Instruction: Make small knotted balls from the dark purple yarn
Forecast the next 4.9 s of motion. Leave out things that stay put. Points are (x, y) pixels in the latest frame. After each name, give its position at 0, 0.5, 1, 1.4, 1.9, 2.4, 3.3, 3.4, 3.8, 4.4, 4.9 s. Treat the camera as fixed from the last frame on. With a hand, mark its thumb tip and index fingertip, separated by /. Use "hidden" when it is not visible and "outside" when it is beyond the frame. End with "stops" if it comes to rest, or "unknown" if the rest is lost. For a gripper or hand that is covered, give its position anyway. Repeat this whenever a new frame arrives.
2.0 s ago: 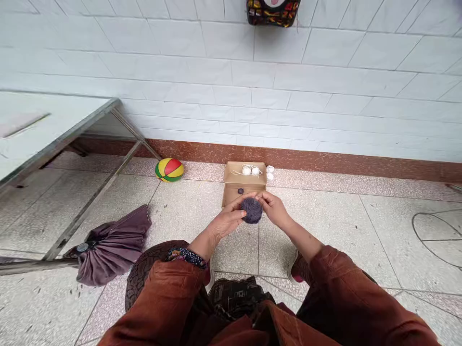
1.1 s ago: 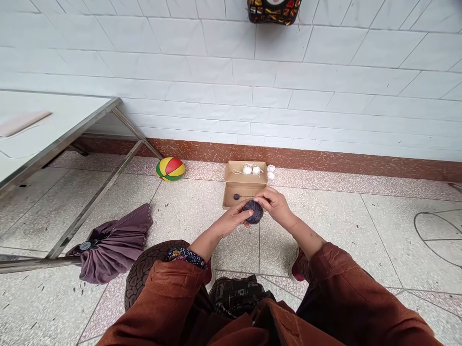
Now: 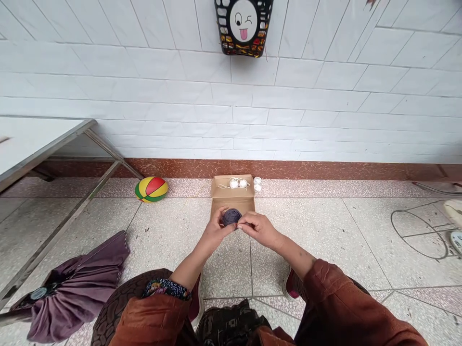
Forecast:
large dark purple yarn ball: (232, 218) (241, 235) (222, 218) (240, 235) (226, 219) (233, 231) (228, 222) (234, 229) (231, 224) (235, 232) (225, 218)
small dark purple yarn ball: hidden (215, 223) hidden hidden hidden hidden hidden hidden hidden hidden (242, 214)
left hand: (237, 224)/(231, 208) (238, 242)/(241, 213) (228, 224)/(224, 209) (242, 244)/(243, 212) (234, 225)/(230, 211) (232, 237)/(238, 211) (233, 232)/(227, 208) (238, 239)/(234, 211) (231, 230)/(233, 211) (236, 239)/(238, 215) (231, 223)/(228, 208)
right hand: (238, 228)/(238, 231) (240, 217)/(242, 221) (233, 234)/(234, 238) (242, 215)/(243, 219) (234, 233)/(235, 238) (239, 216)/(239, 222) (237, 228)/(237, 233) (240, 221)/(241, 226) (238, 223)/(238, 228) (236, 212)/(237, 217) (233, 235)/(235, 241)

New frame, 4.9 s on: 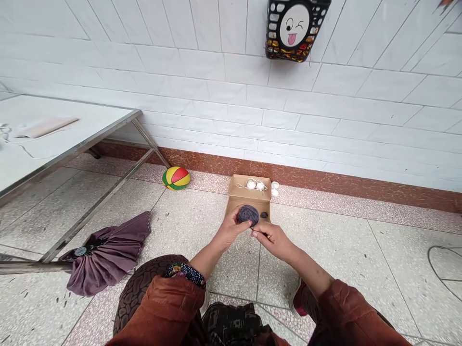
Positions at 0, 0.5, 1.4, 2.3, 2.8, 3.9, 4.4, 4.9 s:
large dark purple yarn ball: (248, 216) (259, 231) (246, 216) (241, 211) (257, 230) (263, 231) (253, 225) (240, 212)
left hand: (254, 223)/(251, 207) (261, 243)/(263, 211) (252, 223)/(248, 208) (245, 217)/(241, 205) (260, 238)/(260, 213) (264, 240)/(264, 210) (246, 222)/(259, 213) (244, 216)/(241, 202)
right hand: (253, 235)/(255, 241) (261, 213)/(261, 218) (259, 223)/(259, 228) (250, 231)/(250, 235) (263, 215)/(262, 219) (264, 212)/(262, 217) (259, 220)/(260, 227) (249, 236)/(247, 240)

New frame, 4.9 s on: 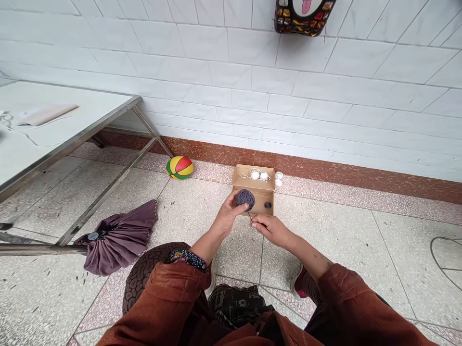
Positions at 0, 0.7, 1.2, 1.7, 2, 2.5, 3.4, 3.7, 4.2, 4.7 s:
large dark purple yarn ball: (244, 200) (259, 215) (251, 200) (259, 214) (254, 203) (246, 204) (250, 202) (255, 214) (252, 201) (259, 216)
small dark purple yarn ball: (268, 205) (268, 205) (268, 205) (268, 205) (268, 205) (268, 205) (268, 205) (269, 204) (271, 202) (266, 195)
left hand: (249, 205)/(245, 191) (256, 217)/(264, 200) (251, 206)/(251, 195) (261, 221)/(263, 207) (252, 210)/(257, 197) (252, 211)/(247, 197) (255, 209)/(251, 195) (258, 223)/(260, 206) (252, 208)/(254, 195) (262, 226)/(264, 206)
right hand: (253, 224)/(251, 228) (266, 205)/(266, 212) (256, 216)/(254, 219) (270, 202)/(268, 207) (265, 205)/(262, 210) (257, 218)/(255, 221) (255, 224)/(254, 228) (265, 208)/(264, 211) (259, 217)/(258, 220) (270, 206)/(268, 210)

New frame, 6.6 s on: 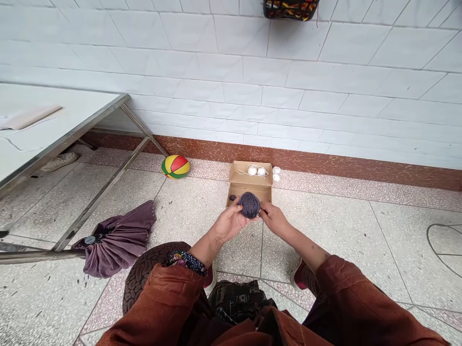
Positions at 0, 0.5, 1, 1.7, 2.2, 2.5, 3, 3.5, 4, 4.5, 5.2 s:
large dark purple yarn ball: (249, 205) (249, 202) (263, 217) (250, 201) (262, 215) (249, 201) (256, 213) (252, 202) (257, 216) (248, 195) (263, 218)
left hand: (244, 207)/(251, 196) (256, 208)/(250, 193) (256, 221)/(265, 203) (254, 207)/(250, 195) (257, 219)/(265, 200) (246, 206)/(249, 195) (257, 219)/(259, 200) (249, 206)/(253, 194) (255, 222)/(257, 198) (248, 201)/(248, 189) (258, 220)/(264, 198)
right hand: (257, 209)/(255, 214) (259, 217)/(256, 221) (266, 200)/(266, 203) (260, 220)/(259, 222) (266, 202)/(266, 208) (258, 210)/(256, 212) (266, 204)/(264, 207) (259, 213)/(257, 216) (266, 202)/(266, 208) (259, 217)/(258, 220) (266, 202)/(266, 209)

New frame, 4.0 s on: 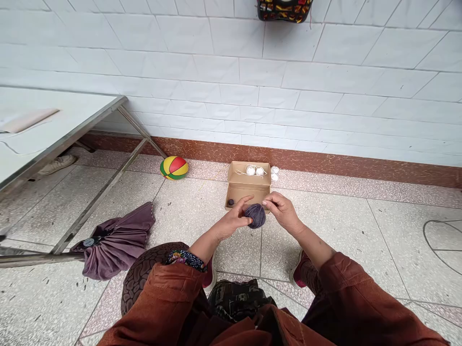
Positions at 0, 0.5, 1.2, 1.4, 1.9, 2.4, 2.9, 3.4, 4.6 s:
large dark purple yarn ball: (255, 215) (246, 195) (260, 217) (252, 210) (245, 200) (261, 214) (240, 197) (261, 216) (242, 204)
small dark purple yarn ball: (230, 202) hidden hidden hidden hidden hidden hidden (234, 195) (247, 191)
left hand: (253, 220)/(255, 197) (245, 200)/(246, 188) (255, 219)/(261, 197) (245, 212)/(256, 201) (250, 204)/(246, 192) (255, 215)/(266, 199) (243, 201)/(239, 190) (258, 222)/(263, 197) (246, 210)/(240, 196)
right hand: (263, 201)/(263, 207) (258, 216)/(256, 219) (263, 201)/(264, 208) (257, 206)/(257, 212) (254, 219)/(252, 223) (267, 201)/(265, 206) (250, 224)/(249, 226) (267, 200)/(265, 205) (247, 223)/(248, 228)

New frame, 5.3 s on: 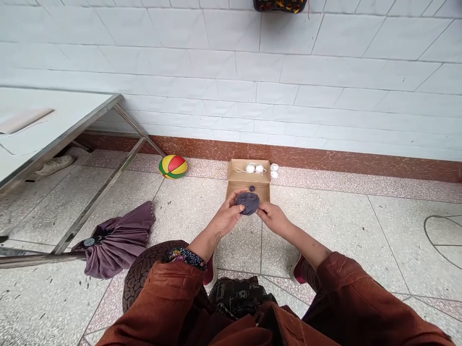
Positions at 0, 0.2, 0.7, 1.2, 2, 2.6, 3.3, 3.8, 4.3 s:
large dark purple yarn ball: (248, 203) (241, 200) (260, 221) (247, 209) (263, 222) (253, 204) (251, 200) (261, 222) (246, 201)
small dark purple yarn ball: (252, 188) (252, 188) (255, 188) (258, 189) (263, 189) (263, 189) (263, 189) (249, 191) (240, 188)
left hand: (246, 207)/(247, 192) (243, 202)/(239, 191) (257, 229)/(262, 201) (239, 215)/(251, 197) (262, 229)/(266, 200) (256, 209)/(254, 194) (250, 203)/(252, 192) (260, 229)/(265, 202) (247, 205)/(248, 192)
right hand: (255, 209)/(254, 214) (249, 222)/(250, 227) (264, 196)/(264, 202) (267, 206)/(266, 208) (267, 202)/(263, 206) (263, 220)/(261, 224) (256, 221)/(255, 224) (263, 209)/(261, 212) (254, 220)/(254, 223)

